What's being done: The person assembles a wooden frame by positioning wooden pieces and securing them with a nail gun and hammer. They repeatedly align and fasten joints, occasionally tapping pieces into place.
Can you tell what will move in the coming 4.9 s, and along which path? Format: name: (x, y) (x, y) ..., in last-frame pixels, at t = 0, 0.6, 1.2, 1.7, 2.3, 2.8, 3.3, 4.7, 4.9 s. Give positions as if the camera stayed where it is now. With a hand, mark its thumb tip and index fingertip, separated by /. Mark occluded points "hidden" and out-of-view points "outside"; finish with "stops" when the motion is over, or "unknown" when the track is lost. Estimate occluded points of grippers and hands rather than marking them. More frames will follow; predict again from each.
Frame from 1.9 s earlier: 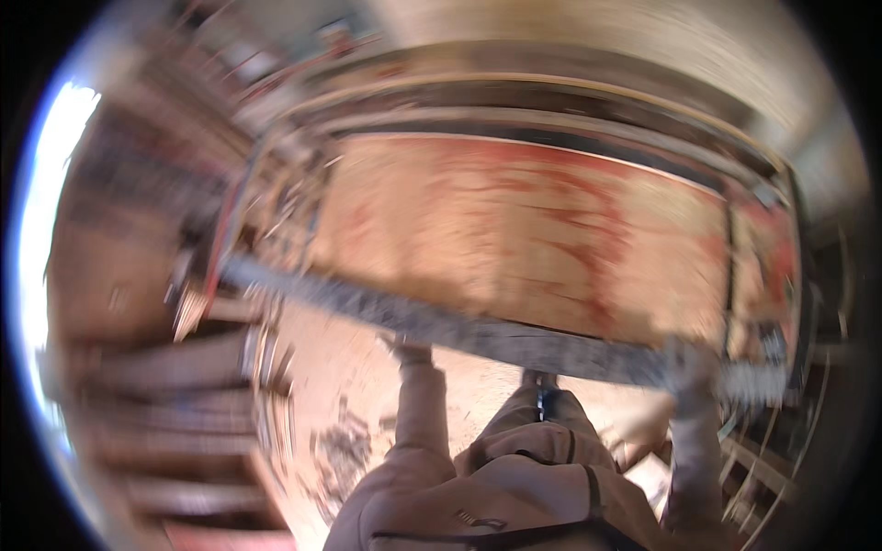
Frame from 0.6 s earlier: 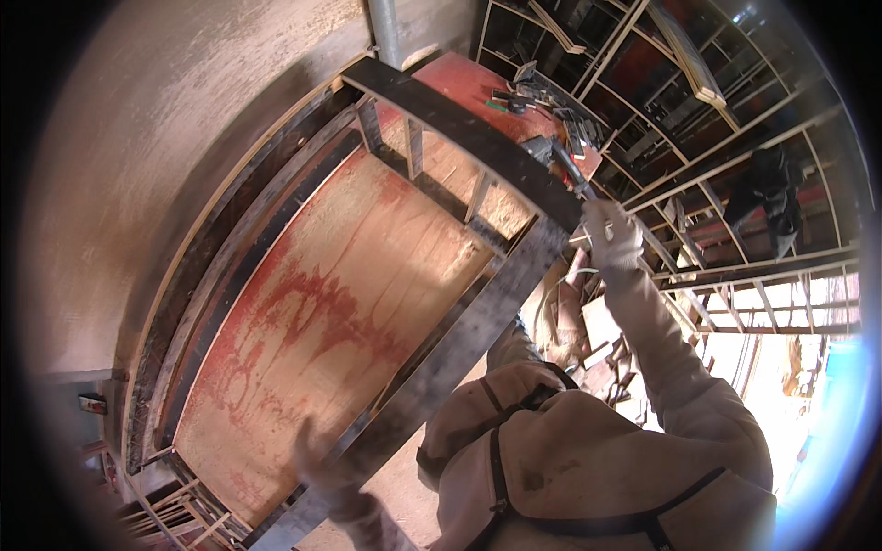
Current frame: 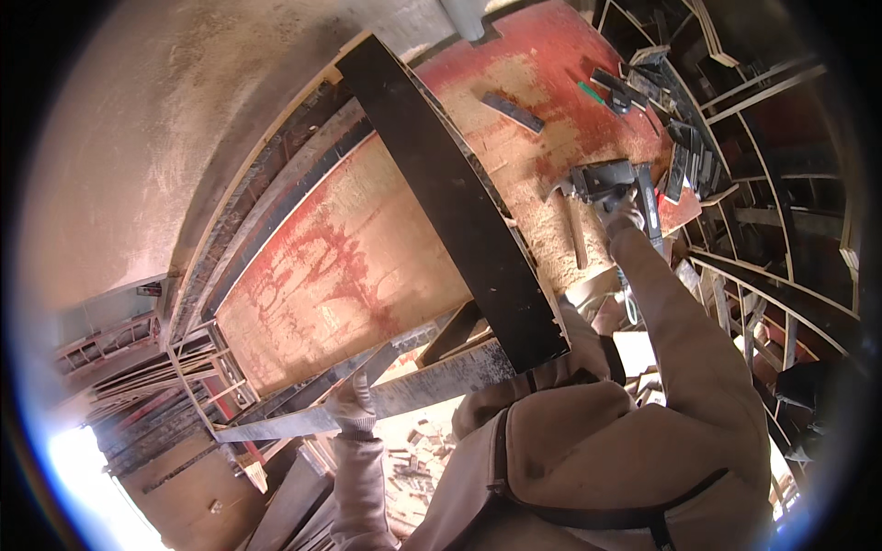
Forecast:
large dark plywood frame: (434, 379) (443, 378) (451, 389) (463, 389) (468, 388) (462, 388) (478, 168) stops
pneumatic nail gun: (613, 186) (680, 243) (637, 238) (622, 233) (631, 234) (596, 221) (601, 201) (502, 0) (475, 8)
left hand: (359, 375)/(362, 385) (480, 194)/(496, 190) (523, 185)/(535, 172) (523, 182)/(533, 167) (538, 199)/(543, 172) (500, 156)/(520, 161) (448, 153)/(513, 149) (426, 105)/(433, 94) (421, 116)/(444, 94)
right hand: (596, 196)/(634, 184) (671, 292)/(677, 298) (641, 307)/(650, 322) (622, 312)/(643, 345) (640, 323)/(630, 331) (606, 316)/(617, 349) (607, 304)/(618, 325) (508, 45)/(509, 81) (483, 60)/(477, 98)

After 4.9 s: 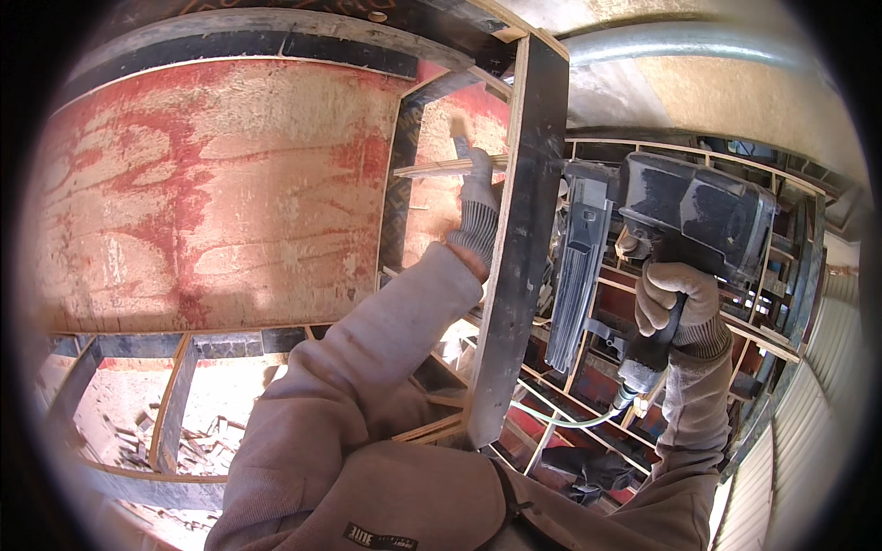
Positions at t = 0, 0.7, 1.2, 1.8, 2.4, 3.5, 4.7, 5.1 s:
large dark plywood frame: (517, 262) (517, 262) (394, 455) (404, 454) (395, 453) (345, 443) (362, 446) (388, 456)
pneumatic nail gun: (675, 220) (640, 409) (554, 456) (572, 462) (559, 478) (537, 479) (527, 500) (566, 459)
left hand: (487, 148)/(538, 168) (482, 206)/(479, 228) (410, 437)/(374, 418) (415, 437)/(373, 419) (414, 437)/(380, 417) (409, 395)/(375, 390) (429, 407)/(383, 390) (417, 417)/(367, 409)
right hand: (665, 269)/(633, 272) (604, 461)/(596, 451) (540, 489)/(534, 469) (543, 487)/(545, 482) (527, 503)/(537, 491) (515, 507)/(519, 487) (559, 516)/(521, 498) (565, 481)/(547, 455)

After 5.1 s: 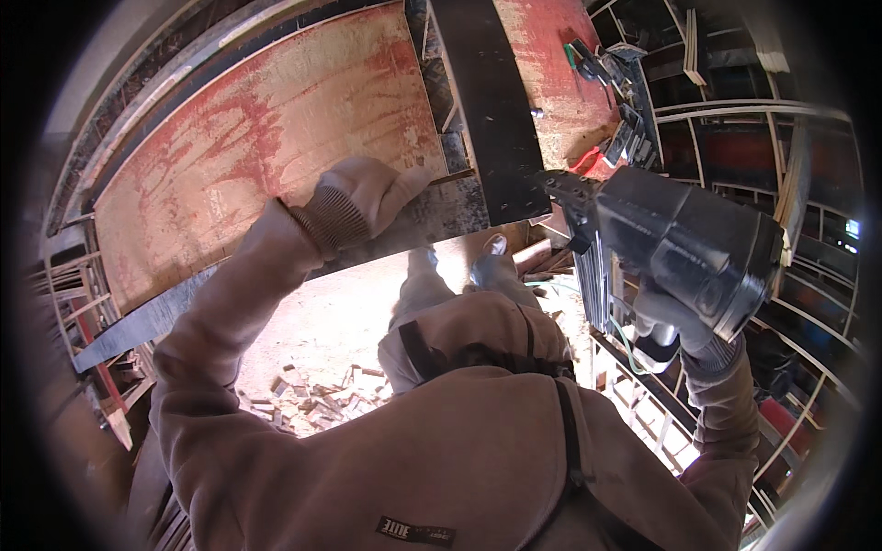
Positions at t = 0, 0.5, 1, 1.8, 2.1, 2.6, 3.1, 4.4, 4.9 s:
large dark plywood frame: (400, 227) (431, 136) (391, 114) (330, 125) (336, 117) (311, 135) (350, 107) (378, 163) (396, 176)
pneumatic nail gun: (668, 248) (611, 211) (595, 208) (577, 208) (552, 204) (524, 200) (541, 230) (485, 290) (527, 313)
left hand: (426, 174)/(391, 196) (438, 160)/(413, 184) (403, 169)/(385, 193) (349, 198)/(338, 215) (381, 179)/(373, 199) (376, 180)/(370, 204) (406, 192)/(388, 158) (436, 120)/(411, 109) (422, 134)/(364, 144)
right hand: (675, 284)/(643, 252) (609, 255)/(627, 266) (596, 252)/(577, 247) (581, 242)/(562, 241) (549, 225)/(545, 229) (520, 218)/(516, 220) (532, 244)/(537, 251) (471, 296)/(464, 283) (493, 330)/(485, 297)

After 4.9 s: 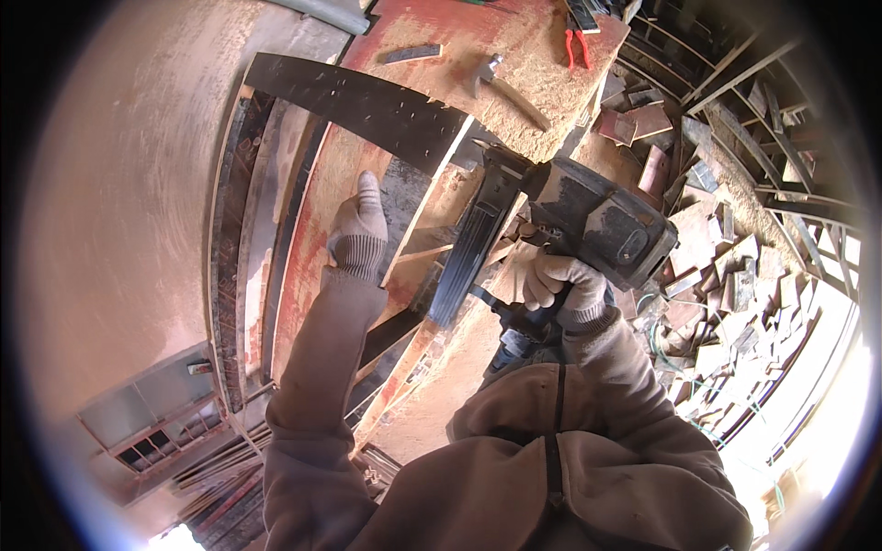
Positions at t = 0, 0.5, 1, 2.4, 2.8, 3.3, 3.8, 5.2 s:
large dark plywood frame: (393, 207) (432, 199) (392, 310) (363, 246) stops
pneumatic nail gun: (579, 220) (671, 164) outside (264, 165) (261, 142) (254, 145) (225, 165) (529, 60)
left hand: (366, 170)/(366, 206) (389, 169)/(391, 195) (389, 169)/(396, 179) (388, 271)/(364, 238) (385, 273)/(361, 244) (413, 285)/(373, 227) (401, 276)/(393, 235) (566, 103)/(560, 107)
right hand: (551, 262)/(525, 237) (617, 231)/(620, 243) (171, 8)/(204, 10) (287, 157)/(270, 139) (299, 125)/(290, 118) (292, 133)/(283, 132) (235, 175)/(214, 151) (530, 76)/(543, 81)

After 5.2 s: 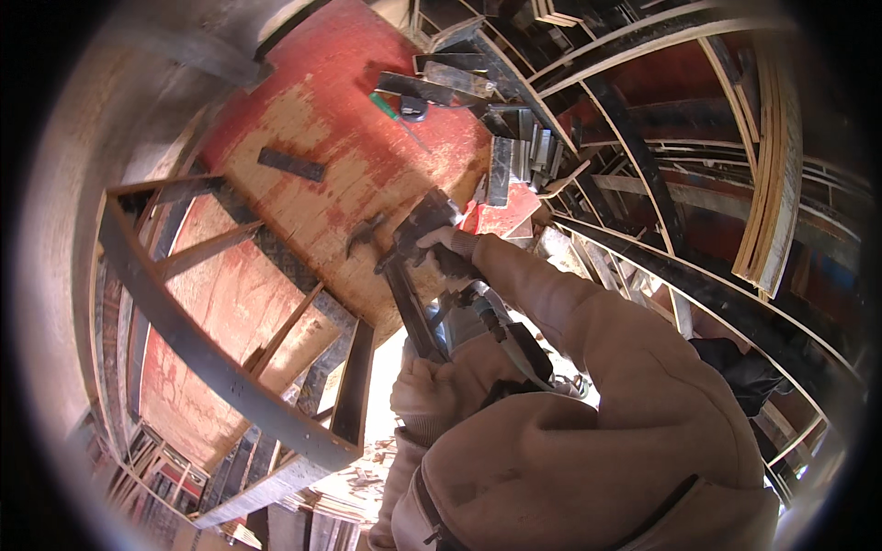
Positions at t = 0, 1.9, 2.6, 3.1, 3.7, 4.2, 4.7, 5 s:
pneumatic nail gun: (420, 241) (431, 246) (425, 243) (423, 244) (429, 233) (429, 236) (441, 229) (456, 145)
claw hammer: (369, 240) (369, 240) (369, 240) (369, 240) (369, 240) (369, 240) (369, 240) (413, 231)
strip of nails: hidden (506, 135) (444, 286) (453, 294) (444, 283) (453, 298) hidden hidden
left hand: (439, 368)/(433, 379) (437, 297)/(418, 285) (394, 314)/(381, 306) (402, 331)/(395, 328) (416, 289)/(413, 280) (433, 295)/(415, 294) (464, 292)/(445, 280) (453, 301)/(432, 279)
right hand: (415, 245)/(425, 260) (520, 147)/(513, 154) (455, 292)/(449, 272) (464, 300)/(467, 290) (453, 296)/(450, 274) (454, 298)/(456, 283) (428, 215)/(430, 215) (461, 181)/(455, 188)

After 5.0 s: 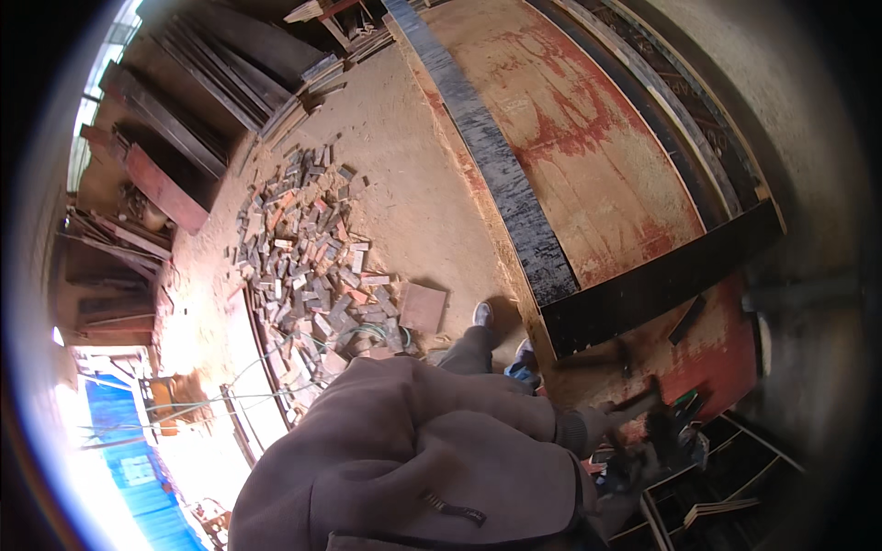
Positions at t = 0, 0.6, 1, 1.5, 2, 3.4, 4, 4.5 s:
pneumatic nail gun: (659, 448) (850, 253) (553, 8) (545, 45) (562, 55) (576, 50) (569, 13) (558, 9)
claw hammer: (628, 409) (690, 148) (543, 138) stops
short wooden brace: hidden (455, 193) (455, 193) (423, 111) (421, 105) (447, 122) (466, 134) (470, 134)
left hand: (606, 445)/(620, 432) (556, 215)/(573, 172) (451, 125)/(500, 138) (456, 104)/(492, 101) (453, 103)/(483, 94) (452, 121)/(493, 102) (462, 129)/(509, 124) (490, 117)/(494, 119)
right hand: (647, 451)/(640, 443) (765, 266)/(764, 247) (488, 39)/(493, 44) (506, 63)/(507, 58) (523, 75)/(520, 73) (550, 78)/(551, 77) (531, 42)/(543, 39) (532, 40)/(547, 38)

